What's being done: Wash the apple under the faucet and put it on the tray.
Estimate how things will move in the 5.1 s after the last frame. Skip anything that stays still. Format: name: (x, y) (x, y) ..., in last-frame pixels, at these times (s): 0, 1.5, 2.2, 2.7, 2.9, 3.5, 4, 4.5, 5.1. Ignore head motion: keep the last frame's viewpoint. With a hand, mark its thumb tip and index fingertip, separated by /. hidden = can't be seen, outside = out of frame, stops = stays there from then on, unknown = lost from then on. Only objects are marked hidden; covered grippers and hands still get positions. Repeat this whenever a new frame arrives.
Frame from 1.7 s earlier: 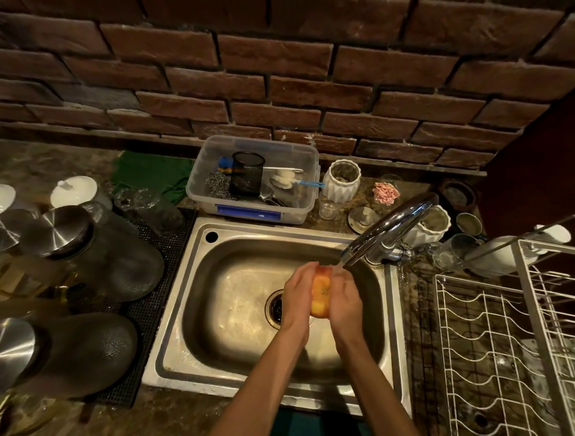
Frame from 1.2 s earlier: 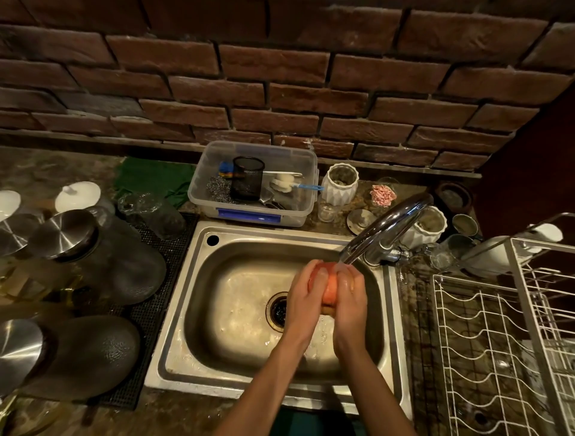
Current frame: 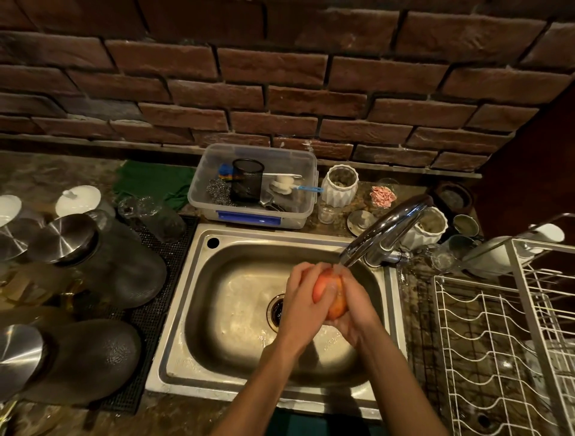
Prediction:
red and yellow apple: (329, 294) (321, 291) (319, 288) (316, 312) (310, 332) (296, 389) outside outside outside
left hand: (335, 283)/(334, 263) (311, 258)/(325, 264) (317, 262)/(317, 254) (302, 291)/(307, 285) (303, 322)/(303, 302) (291, 388)/(296, 364) outside outside outside
right hand: (334, 268)/(321, 274) (328, 280)/(328, 263) (335, 267)/(325, 266) (303, 316)/(324, 293) (308, 330)/(321, 309) (297, 375)/(302, 366) outside outside outside

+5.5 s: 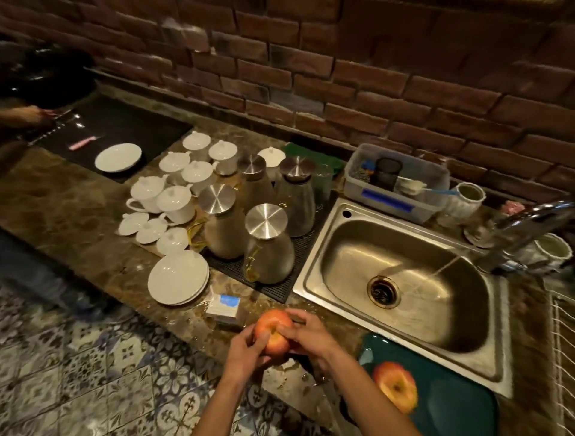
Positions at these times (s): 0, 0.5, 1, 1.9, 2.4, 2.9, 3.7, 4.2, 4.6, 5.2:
red-orange apple: (274, 332) (418, 291) (468, 266) (460, 259) (466, 255) (461, 260) (458, 260) (467, 260) (464, 256) (470, 258)
left hand: (268, 335)/(266, 329) (414, 286)/(409, 280) (480, 254)/(462, 245) (455, 240)/(465, 241) (462, 238)/(473, 236) (465, 241)/(464, 251) (462, 235)/(469, 236) (474, 235)/(481, 233) (476, 237)/(478, 231) (483, 236)/(486, 223)
right hand: (275, 330)/(280, 312) (432, 284)/(431, 274) (482, 253)/(473, 250) (471, 235)/(460, 245) (478, 241)/(475, 240) (464, 246)/(467, 245) (471, 239)/(460, 243) (479, 241)/(467, 243) (466, 239)/(455, 242) (480, 245)/(474, 240)

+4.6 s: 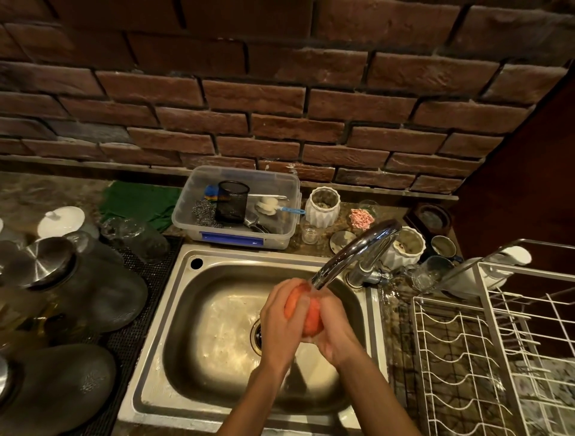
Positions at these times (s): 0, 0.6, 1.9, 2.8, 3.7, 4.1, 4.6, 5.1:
left hand: (304, 292)/(308, 279) (313, 286)/(308, 273) (314, 297)/(315, 278) (299, 283)/(309, 280) (299, 287)/(311, 295) (306, 283)/(315, 274) (301, 281)/(314, 295) (297, 285)/(305, 277)
right hand: (306, 284)/(299, 287) (321, 288)/(314, 281) (310, 285)/(297, 286) (311, 289)/(308, 283) (305, 294)/(299, 285) (309, 280)/(298, 287) (305, 297)/(316, 281) (309, 283)/(305, 279)

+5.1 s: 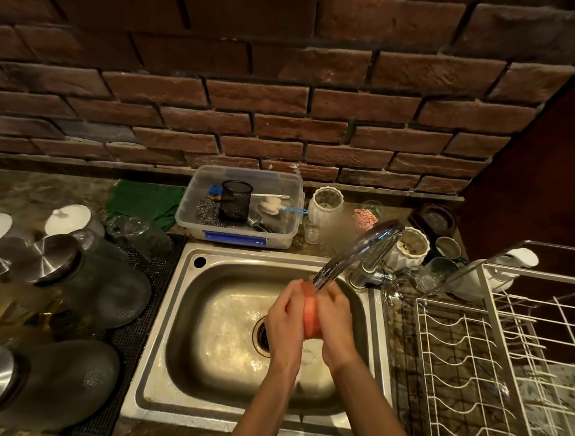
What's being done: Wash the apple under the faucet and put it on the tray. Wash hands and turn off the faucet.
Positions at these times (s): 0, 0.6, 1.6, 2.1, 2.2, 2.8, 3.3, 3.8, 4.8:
red-orange apple: (310, 312) (298, 317) (302, 321) (310, 349) (310, 355) (319, 373) outside outside outside
left hand: (299, 284)/(307, 276) (294, 280)/(301, 280) (295, 292)/(307, 301) (309, 336)/(306, 322) (312, 352)/(304, 328) (319, 400)/(315, 368) outside outside (285, 432)/(272, 373)
right hand: (311, 282)/(307, 279) (303, 295)/(295, 278) (309, 308)/(311, 289) (326, 320)/(310, 330) (325, 329)/(312, 334) (325, 406)/(334, 361) outside outside outside/(360, 403)

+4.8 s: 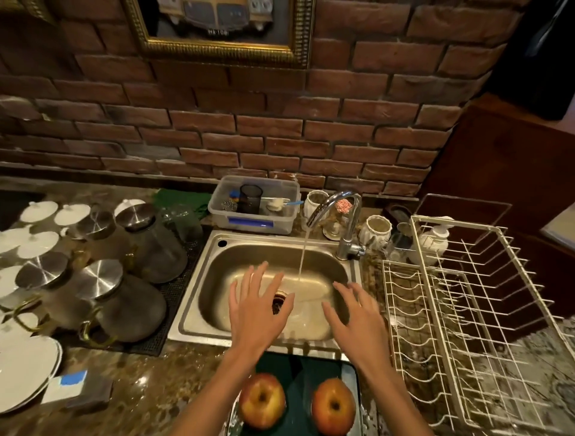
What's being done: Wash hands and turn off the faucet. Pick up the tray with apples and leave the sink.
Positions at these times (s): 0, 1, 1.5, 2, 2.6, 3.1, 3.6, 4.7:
red and yellow apple: (262, 401) (262, 401) (262, 401) (262, 401) (262, 401) (263, 398) (264, 398) (246, 296)
red-orange apple: (332, 406) (332, 406) (332, 406) (332, 406) (332, 406) (334, 404) (334, 403) (335, 306)
dark green tray: (297, 398) (297, 398) (297, 398) (297, 398) (297, 398) (298, 403) (298, 402) (290, 306)
left hand: (291, 294)/(282, 271) (302, 260)/(287, 238) (304, 267)/(283, 241) (299, 268)/(281, 239) (273, 317)/(267, 295) (258, 399)/(246, 368) (261, 396)/(239, 375) (237, 287)/(222, 276)
right hand: (326, 302)/(335, 281) (353, 236)/(372, 227) (358, 235)/(373, 234) (340, 232)/(359, 232) (348, 298)/(365, 279) (336, 399)/(357, 373) (331, 413)/(354, 382) (339, 303)/(362, 278)

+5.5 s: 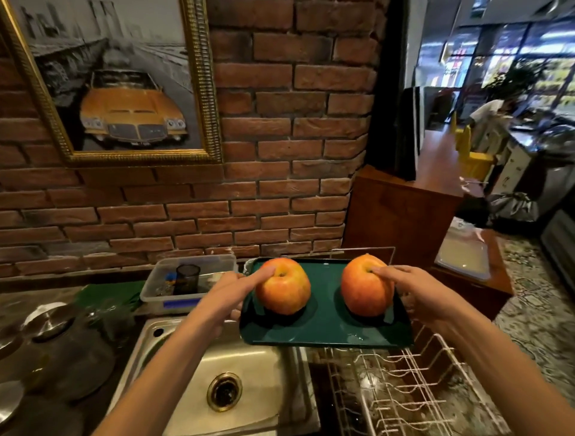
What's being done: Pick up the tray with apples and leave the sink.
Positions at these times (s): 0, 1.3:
red and yellow apple: (283, 286) (357, 315)
red-orange apple: (367, 286) (426, 313)
dark green tray: (325, 304) (384, 330)
left hand: (273, 266)/(258, 280) (355, 297)/(333, 301)
right hand: (371, 271)/(376, 268) (442, 298)/(438, 294)

